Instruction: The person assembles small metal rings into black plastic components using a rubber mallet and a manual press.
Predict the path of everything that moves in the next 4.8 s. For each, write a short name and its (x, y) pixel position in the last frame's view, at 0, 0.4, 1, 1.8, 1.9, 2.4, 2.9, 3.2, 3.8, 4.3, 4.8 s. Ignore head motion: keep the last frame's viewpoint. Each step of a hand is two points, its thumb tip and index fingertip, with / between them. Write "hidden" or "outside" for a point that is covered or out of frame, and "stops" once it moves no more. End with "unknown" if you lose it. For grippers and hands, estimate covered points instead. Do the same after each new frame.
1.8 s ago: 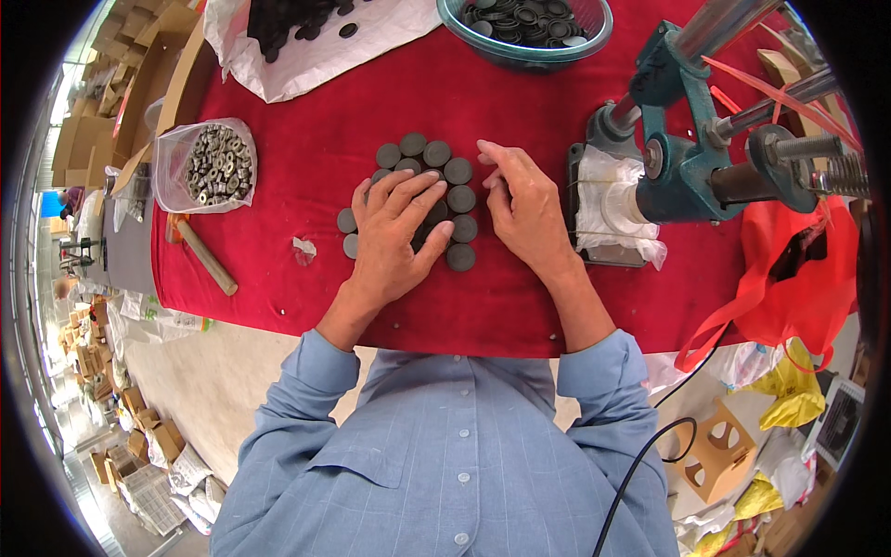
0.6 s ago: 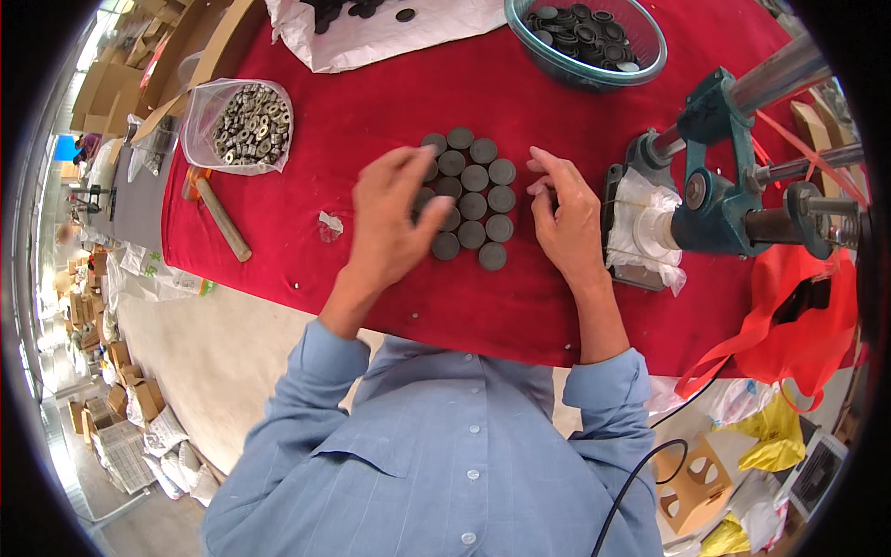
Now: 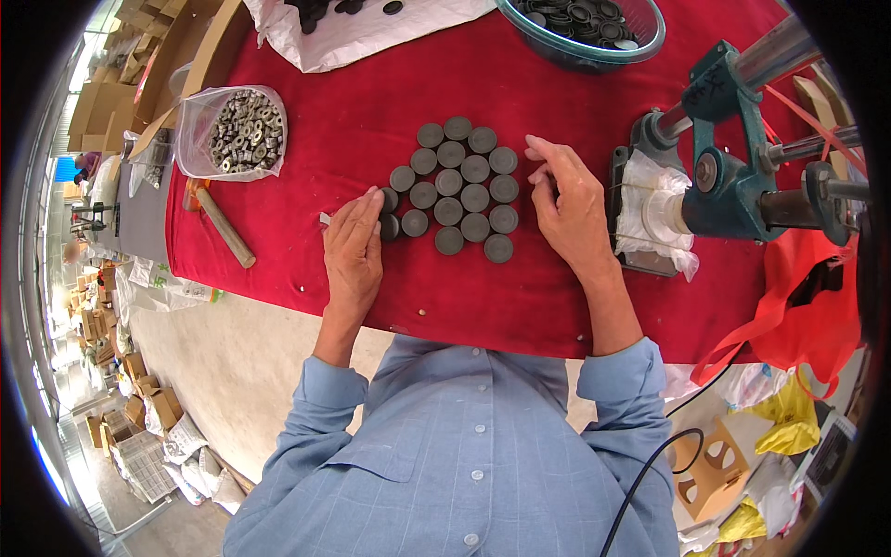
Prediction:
left hand: (375, 225)/(381, 192) (385, 213)/(387, 176) (457, 219)/(429, 156) (497, 201)/(482, 126) (448, 163)/(438, 107) (421, 153)/(426, 117) (459, 247)/(459, 209) (464, 243)/(467, 202) (461, 255)/(461, 217) (452, 250)/(448, 215) (449, 241)/(445, 200)
right hand: (544, 176)/(531, 141) (542, 176)/(530, 142) (542, 168)/(532, 132) (536, 161)/(530, 128) (531, 156)/(527, 121) (507, 136)/(499, 103) (532, 198)/(527, 169) (525, 201)/(520, 170) (503, 212)/(489, 190) (516, 189)/(493, 163) (500, 185)/(480, 160)

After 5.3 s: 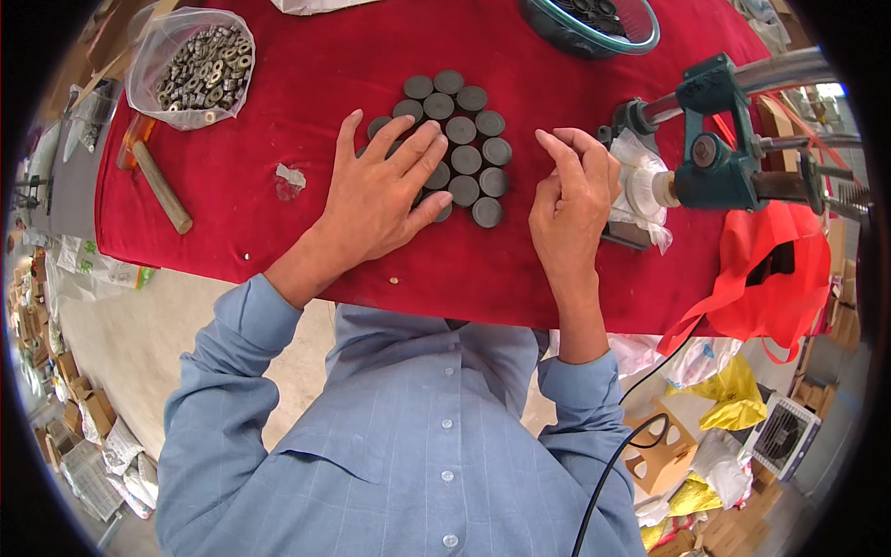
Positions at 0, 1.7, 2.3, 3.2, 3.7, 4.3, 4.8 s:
black plastic disc: hidden (372, 192) (372, 192) (382, 201) (385, 200) (389, 199) (393, 199)
black plastic disc: (406, 190) (406, 190) (406, 190) (409, 198) (422, 199) stops
left hand: (438, 196)/(438, 141) (406, 257)/(411, 210) (377, 239)/(380, 186) (414, 226)/(389, 114) (429, 238)/(421, 157) (415, 224)/(427, 175) (387, 230)/(386, 176)
right hand: (552, 180)/(540, 135) (500, 238)/(502, 204) (498, 239)/(501, 204) (497, 239)/(507, 201) (500, 240)/(513, 201) (502, 239)/(521, 196) (500, 230)/(521, 190)

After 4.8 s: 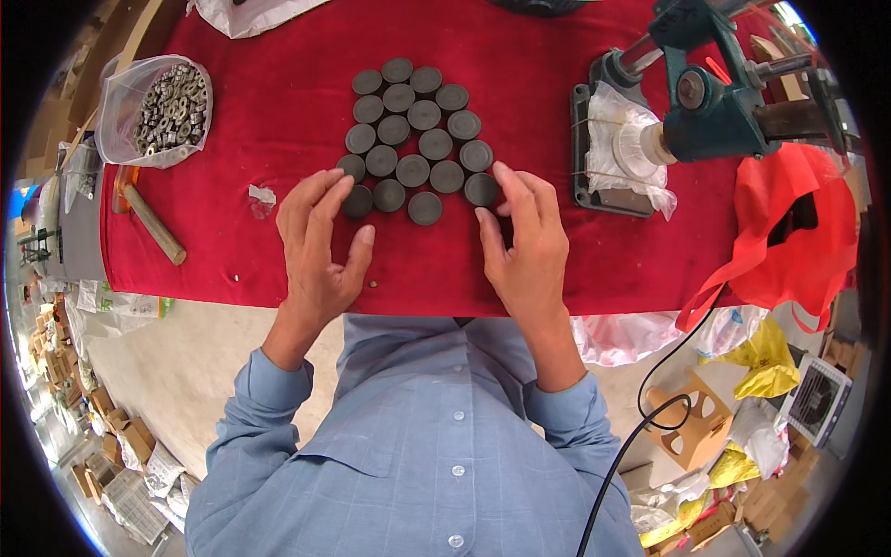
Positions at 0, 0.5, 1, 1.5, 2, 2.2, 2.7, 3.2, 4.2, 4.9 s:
press lever with red knob: hidden hidden hidden hidden hidden hidden (811, 104) (811, 104) (728, 209) (807, 186)
black plastic disc: (358, 201) (358, 201) (358, 201) (358, 201) (357, 201) (367, 211) (632, 163) (638, 159) hidden hidden
black plastic disc: (482, 189) (478, 189) (480, 189) (480, 189) (480, 189) (480, 189) (480, 189) (480, 189) (489, 200) (633, 154)
left hand: (364, 231)/(349, 178) (370, 237)/(358, 192) (415, 256)/(420, 203) (418, 265)/(431, 212) (370, 219)/(366, 193) (380, 218)/(360, 193) (615, 168)/(599, 109) (629, 158)/(619, 101) (464, 225)/(481, 199) (623, 166)/(619, 106)
right hand: (484, 215)/(497, 168) (488, 231)/(479, 195) (495, 231)/(486, 184) (495, 230)/(488, 184) (493, 223)/(492, 182) (493, 224)/(492, 185) (676, 245)/(694, 216) unknown

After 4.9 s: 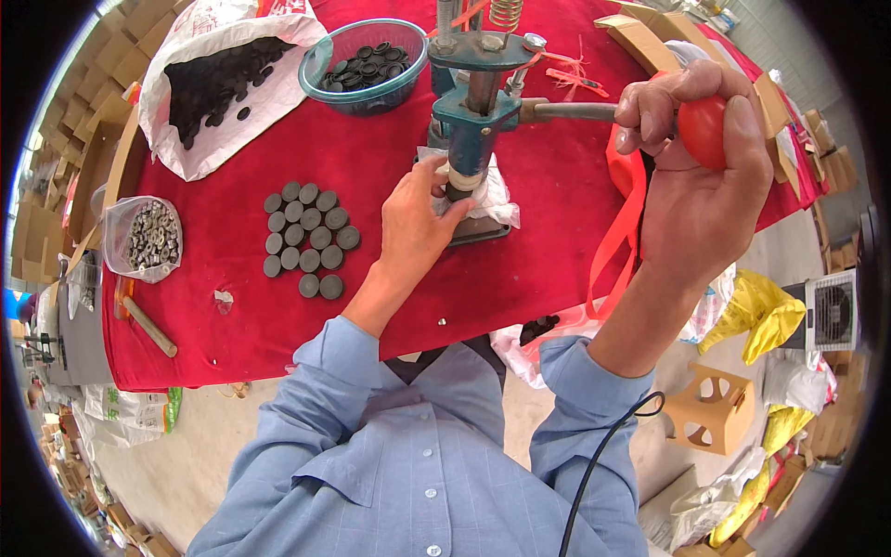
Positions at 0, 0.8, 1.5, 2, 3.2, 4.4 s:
press lever with red knob: (613, 113) (572, 184) (611, 125) (588, 176) (608, 138) (604, 143)
black plastic disc: (457, 189) hidden hidden (515, 179) stops
black plastic disc: (348, 238) (348, 238) (449, 187) hidden hidden (527, 214)
black plastic disc: (331, 287) (331, 287) (331, 287) hidden (452, 185) hidden
black plastic disc: (331, 256) (331, 256) (331, 256) (331, 256) (331, 256) (429, 208)
left hand: (472, 203)/(443, 158) (366, 251)/(362, 226) (468, 201)/(440, 146) (407, 227)/(391, 198) (475, 200)/(444, 146) (441, 218)/(412, 160)
right hand: (745, 119)/(679, 81) (646, 338)/(608, 299) (756, 150)/(685, 106) (670, 325)/(630, 279) (752, 190)/(683, 149) (744, 217)/(668, 178)

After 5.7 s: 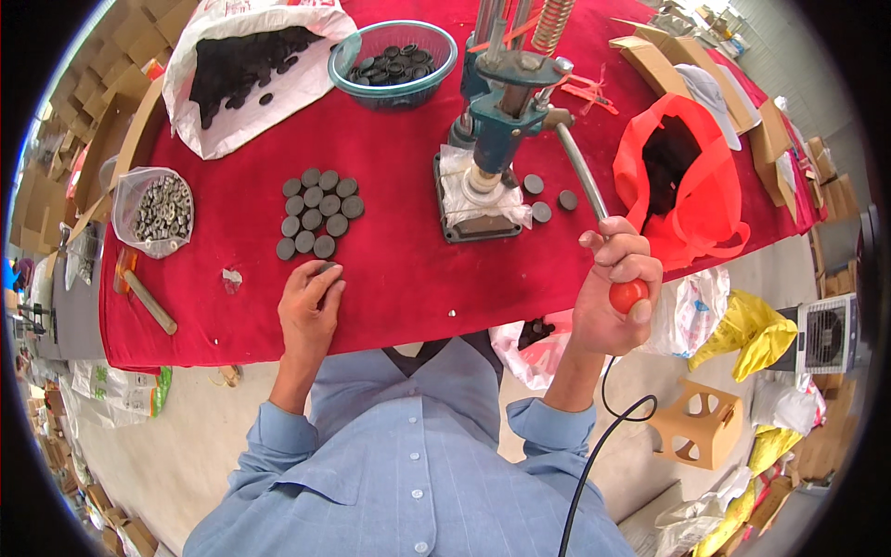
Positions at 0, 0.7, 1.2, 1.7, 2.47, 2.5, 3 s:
press lever with red knob: (588, 188) (625, 132) (588, 184) (588, 185) (622, 122) (621, 119) (624, 127)
black plastic disc: (324, 272) (475, 184) hidden hidden hidden hidden hidden
black plastic disc: (352, 207) (352, 207) (351, 217) (349, 228) (467, 189) (469, 189) (474, 184)
left hand: (338, 282)/(333, 260) (493, 200)/(472, 156) (375, 203)/(365, 178) (367, 239)/(364, 213) (479, 200)/(462, 146) (480, 199)/(464, 145) (497, 197)/(468, 140)
right hand: (656, 313)/(616, 271) (742, 147)/(678, 127) (655, 315)/(611, 278) (647, 314)/(612, 279) (739, 112)/(675, 103) (738, 107)/(673, 99) (750, 135)/(679, 113)

